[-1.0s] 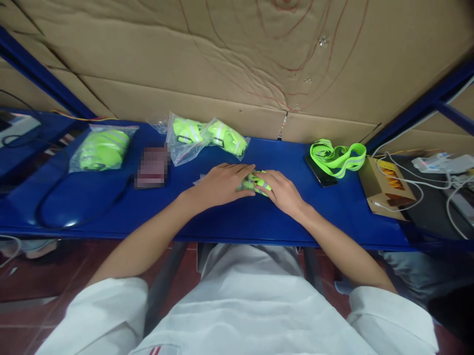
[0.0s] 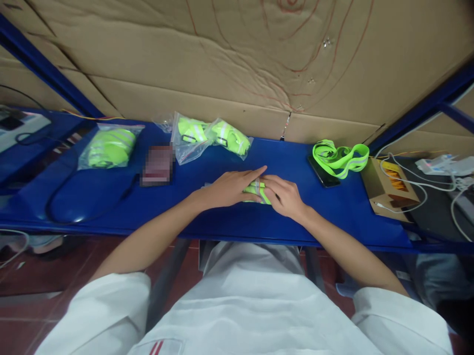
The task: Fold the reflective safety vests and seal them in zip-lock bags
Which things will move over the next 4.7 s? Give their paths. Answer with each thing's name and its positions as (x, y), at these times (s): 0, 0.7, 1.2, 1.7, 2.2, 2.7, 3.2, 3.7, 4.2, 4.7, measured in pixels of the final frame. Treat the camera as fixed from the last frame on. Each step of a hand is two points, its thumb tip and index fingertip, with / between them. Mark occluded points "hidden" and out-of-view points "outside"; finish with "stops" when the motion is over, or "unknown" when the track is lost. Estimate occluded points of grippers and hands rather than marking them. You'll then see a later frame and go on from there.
zip-lock bag with folded neon vest: (250, 192) (249, 192) (245, 182) (243, 193) (248, 166) (250, 171) (249, 169) (244, 177) (246, 171) (248, 175)
left hand: (259, 199)/(265, 167) (263, 196)/(267, 165) (272, 173)/(270, 146) (269, 151)/(258, 150) (252, 154)/(252, 154) (255, 153)/(258, 160) (251, 152)/(254, 155) (249, 150)/(253, 161) (243, 146)/(249, 154) (247, 149)/(253, 159)
right hand: (262, 191)/(257, 186) (260, 192)/(258, 181) (271, 155)/(255, 158) (262, 176)/(251, 151) (267, 163)/(265, 150) (266, 166)/(262, 159) (272, 160)/(271, 157) (270, 158)/(267, 158) (269, 156)/(276, 165) (268, 159)/(270, 165)

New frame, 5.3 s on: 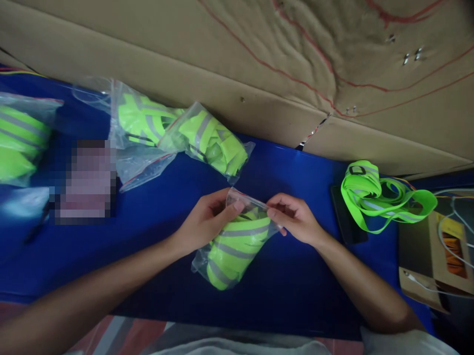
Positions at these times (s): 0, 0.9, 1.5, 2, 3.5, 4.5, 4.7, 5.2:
zip-lock bag with folded neon vest: (235, 244) (232, 258) (232, 268) (230, 255) (212, 199) (201, 123) stops
empty clear zip-lock bag: (142, 166) (142, 166) (142, 166) (142, 166) (142, 166) (142, 166) (142, 166) (141, 153)
left hand: (246, 199)/(250, 206) (248, 211)/(255, 219) (245, 219)/(255, 229) (239, 200)/(253, 214) (191, 220)/(219, 223) (158, 159)/(154, 113) (151, 180)/(135, 151) (128, 153)/(131, 150)
right hand: (267, 211)/(266, 213) (259, 219)/(260, 222) (256, 228)/(260, 234) (262, 218)/(258, 219) (271, 213)/(263, 216) (263, 218)/(257, 222) stops

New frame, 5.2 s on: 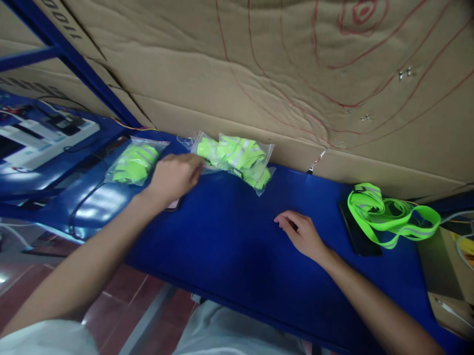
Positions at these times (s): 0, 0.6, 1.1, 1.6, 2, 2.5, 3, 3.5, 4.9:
empty clear zip-lock bag: (207, 170) (279, 205) (268, 218) (271, 207) (277, 197) (276, 201) (264, 204) (258, 215) (254, 209)
neon strap vest with black buckle: (387, 215) (387, 215) (387, 215) (387, 215) (387, 215) (387, 215) (387, 215) (387, 215) (347, 211)
left hand: (205, 167)/(203, 167) (254, 228)/(267, 228) (248, 193)/(249, 178) (240, 213)/(250, 189) (244, 191)/(238, 182) (246, 206)/(249, 190) (244, 196)/(242, 182) (230, 188)/(231, 180) (273, 228)/(279, 206)
right hand: (279, 217)/(275, 224) (266, 244)/(265, 224) (277, 236)/(275, 242) (291, 210)/(282, 213) (300, 208)/(293, 205) (303, 201)/(306, 207) (294, 203)/(295, 201) (301, 209)/(296, 206) (293, 209)/(279, 197)

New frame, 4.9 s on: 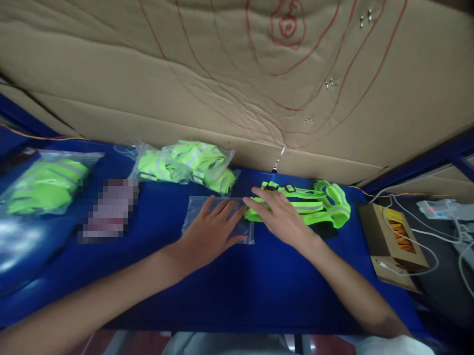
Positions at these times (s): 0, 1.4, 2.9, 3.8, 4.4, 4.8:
empty clear zip-lock bag: (218, 219) (194, 216) stops
neon strap vest with black buckle: (305, 204) (284, 204) (288, 221) (274, 225) (274, 225) (283, 222)
left hand: (243, 234)/(247, 210) (240, 208)/(248, 186) (262, 244)/(252, 238) (242, 237)/(236, 241) (239, 236)/(232, 241) (248, 243)/(240, 243)
right hand: (260, 211)/(244, 201) (262, 235)/(258, 203) unknown

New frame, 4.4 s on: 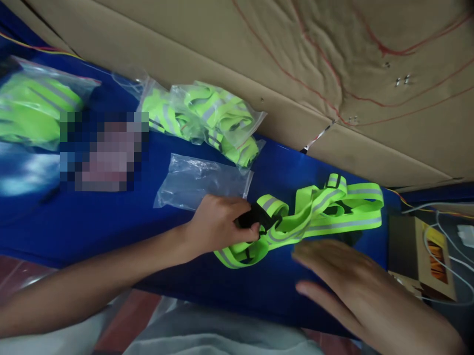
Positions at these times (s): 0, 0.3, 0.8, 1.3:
neon strap vest with black buckle: (300, 221) (315, 220) (308, 232) (306, 237)
left hand: (254, 221)/(244, 224) (265, 234)/(254, 230) (264, 251)/(252, 245) (259, 280)/(276, 240)
right hand: (293, 282)/(284, 249) (261, 250)/(260, 215) (265, 267)/(274, 232) (268, 283)/(286, 238)

